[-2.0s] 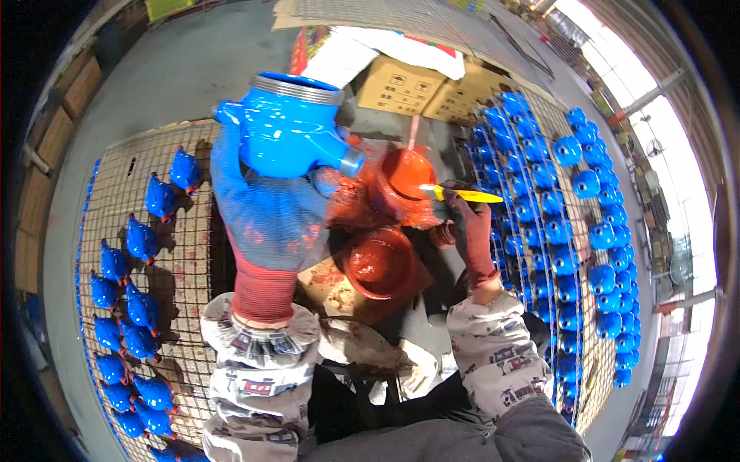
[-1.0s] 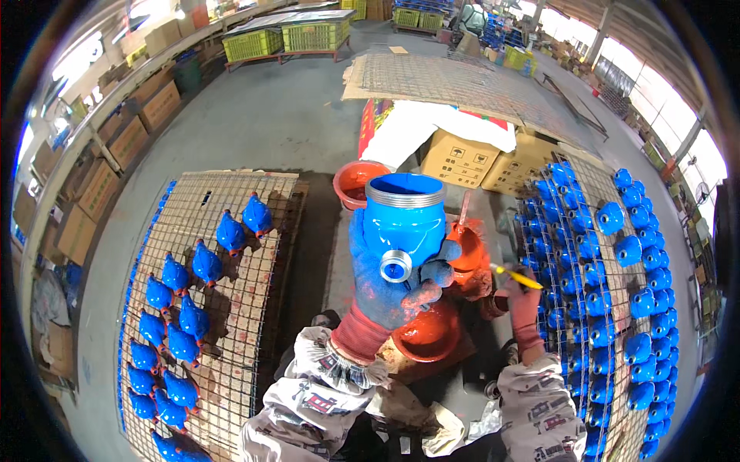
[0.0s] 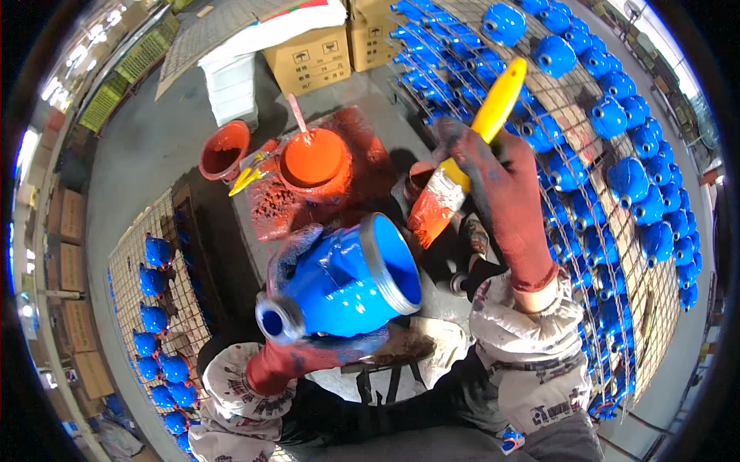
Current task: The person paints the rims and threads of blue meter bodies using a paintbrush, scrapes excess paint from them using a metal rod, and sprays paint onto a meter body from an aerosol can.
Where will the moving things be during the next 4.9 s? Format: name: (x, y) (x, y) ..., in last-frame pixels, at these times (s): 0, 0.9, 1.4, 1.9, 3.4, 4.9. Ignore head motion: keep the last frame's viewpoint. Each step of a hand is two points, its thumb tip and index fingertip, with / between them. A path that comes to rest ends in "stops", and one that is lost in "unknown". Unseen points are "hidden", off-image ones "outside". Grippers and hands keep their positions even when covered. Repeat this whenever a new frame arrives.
yellow-handled paintbrush: (465, 162) (461, 277) (435, 241) (426, 163) (416, 190) (420, 199)
blue meter body: (345, 281) (343, 246) (283, 216) (375, 300) (264, 257) (330, 272)
left hand: (375, 345)/(314, 235) (371, 304)/(302, 205) (281, 254)/(280, 203) (382, 361)/(349, 259) (218, 254)/(323, 241) (319, 277)/(323, 233)
right hand: (454, 134)/(439, 137) (411, 296)/(438, 241) (461, 283)/(434, 204) (411, 158)/(408, 156) (433, 193)/(413, 154) (411, 200)/(414, 160)

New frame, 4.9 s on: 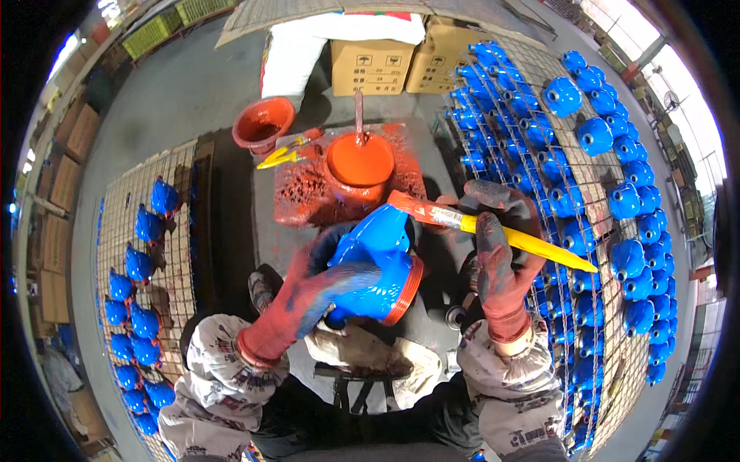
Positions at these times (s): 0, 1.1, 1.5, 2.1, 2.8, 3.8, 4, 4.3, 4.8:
yellow-handled paintbrush: (486, 229) (487, 188) (440, 211) (460, 257) (450, 214) (506, 209) (509, 192) (508, 208) (472, 204)
blue meter body: (372, 271) (341, 254) (375, 296) (372, 274) (364, 300) (350, 261) (327, 222) (359, 257) (379, 293)
left hand: (367, 273)/(369, 233) (293, 209)/(342, 201) (385, 327)/(380, 248) (380, 307)/(364, 233) (307, 232)/(384, 242) (285, 207)/(360, 210) (271, 192)/(359, 194) (362, 291)/(346, 225) (389, 341)/(378, 247)
right hand: (478, 227)/(490, 195) (487, 181)/(467, 167) (424, 205)/(434, 216) (421, 266)/(427, 239) (481, 207)/(453, 176) (534, 199)/(499, 175) (533, 189)/(496, 165) (503, 193)/(486, 184) (455, 204)/(452, 200)

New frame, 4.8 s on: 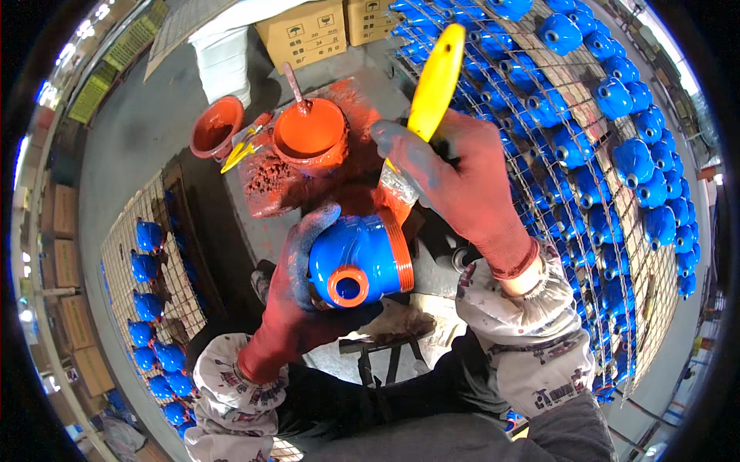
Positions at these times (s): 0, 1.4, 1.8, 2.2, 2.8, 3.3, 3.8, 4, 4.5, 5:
yellow-handled paintbrush: (416, 136) (401, 167) (380, 181) (562, 126) (665, 166) (462, 31) (334, 126) (336, 125) (344, 146) (423, 98)
blue meter body: (358, 261) (109, 276) (169, 303) (169, 305) (170, 309) stops
blue meter body: (632, 161) (632, 161) (632, 161) (632, 161) (614, 177) (304, 213) (151, 227) (136, 237) (150, 228) (232, 224)
left hand: (376, 313)/(330, 217) (130, 277)/(122, 260) (179, 309)/(165, 304) (147, 288)/(140, 281) (286, 203)/(310, 176) (182, 174)/(313, 131) (114, 251)/(183, 191) (102, 261)/(158, 197) (109, 258)/(163, 193) (255, 285)/(247, 198)
right hand: (393, 142)/(394, 139) (396, 175)/(385, 147) (375, 196)/(371, 158) (547, 154)/(540, 119) (642, 171)/(647, 152) (411, 69)/(391, 15) (333, 140)/(326, 126) (334, 132)/(335, 120) (352, 149)/(348, 135) (417, 99)/(409, 76)

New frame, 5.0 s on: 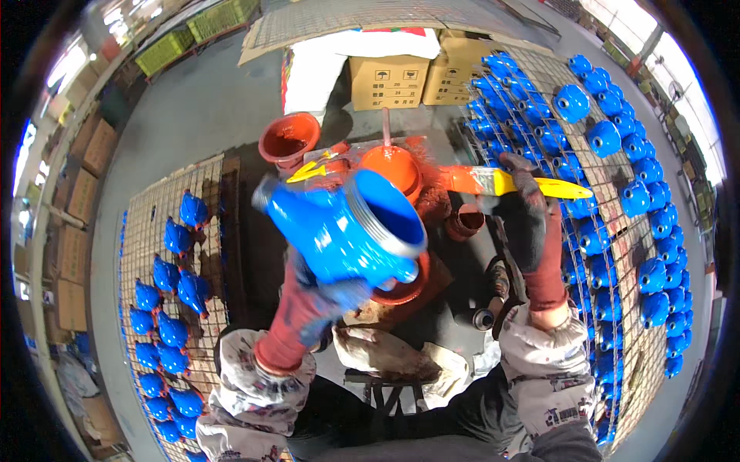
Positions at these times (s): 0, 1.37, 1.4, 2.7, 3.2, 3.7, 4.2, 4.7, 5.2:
yellow-handled paintbrush: (509, 182) (506, 323) (504, 321) (474, 223) (508, 272) (497, 222) (505, 198) (501, 216) (462, 242)
blue meter body: (350, 231) (392, 245) (393, 246) (423, 308) (407, 276) (390, 291) (346, 223) (404, 302) (421, 318)
left hand: (367, 286)/(355, 215) (371, 265)/(401, 240) (356, 252)/(402, 239) (407, 340)/(415, 269) (415, 312)/(393, 245) (339, 256)/(413, 264) (258, 216)/(334, 197) (398, 298)/(399, 260) (418, 340)/(419, 284)
right hand: (507, 184)/(501, 162) (476, 382)/(490, 320) (475, 378)/(488, 319) (462, 220)/(470, 225) (481, 268)/(488, 241) (504, 226)/(505, 198) (491, 207)/(501, 181) (499, 200)/(480, 198) (444, 249)/(445, 240)

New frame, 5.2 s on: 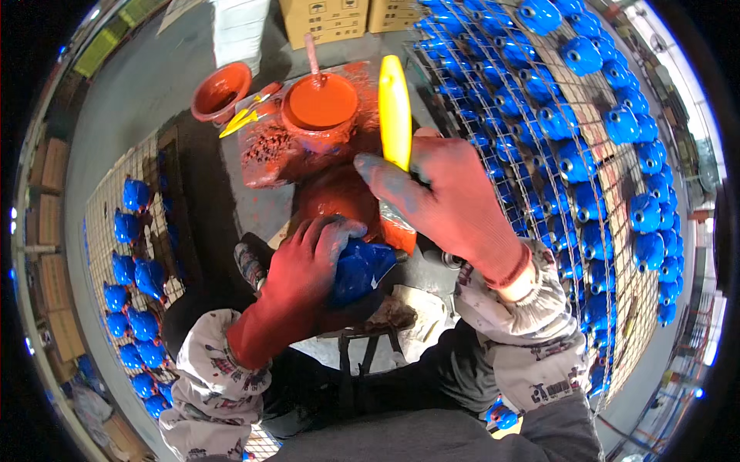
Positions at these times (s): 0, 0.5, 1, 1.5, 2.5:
yellow-handled paintbrush: (397, 167) (424, 211) (410, 146) (442, 172) (454, 175)
blue meter body: (361, 271) (329, 235) (322, 257) (334, 299) (283, 200)
left hand: (366, 296)/(354, 228) (347, 245)/(316, 192) (262, 218)/(336, 189) (290, 278)/(368, 234) (225, 181)/(263, 146)
right hand: (370, 180)/(373, 168) (401, 206)/(397, 170) (445, 133)/(405, 108) (479, 149)/(426, 112) (454, 166)/(448, 138)

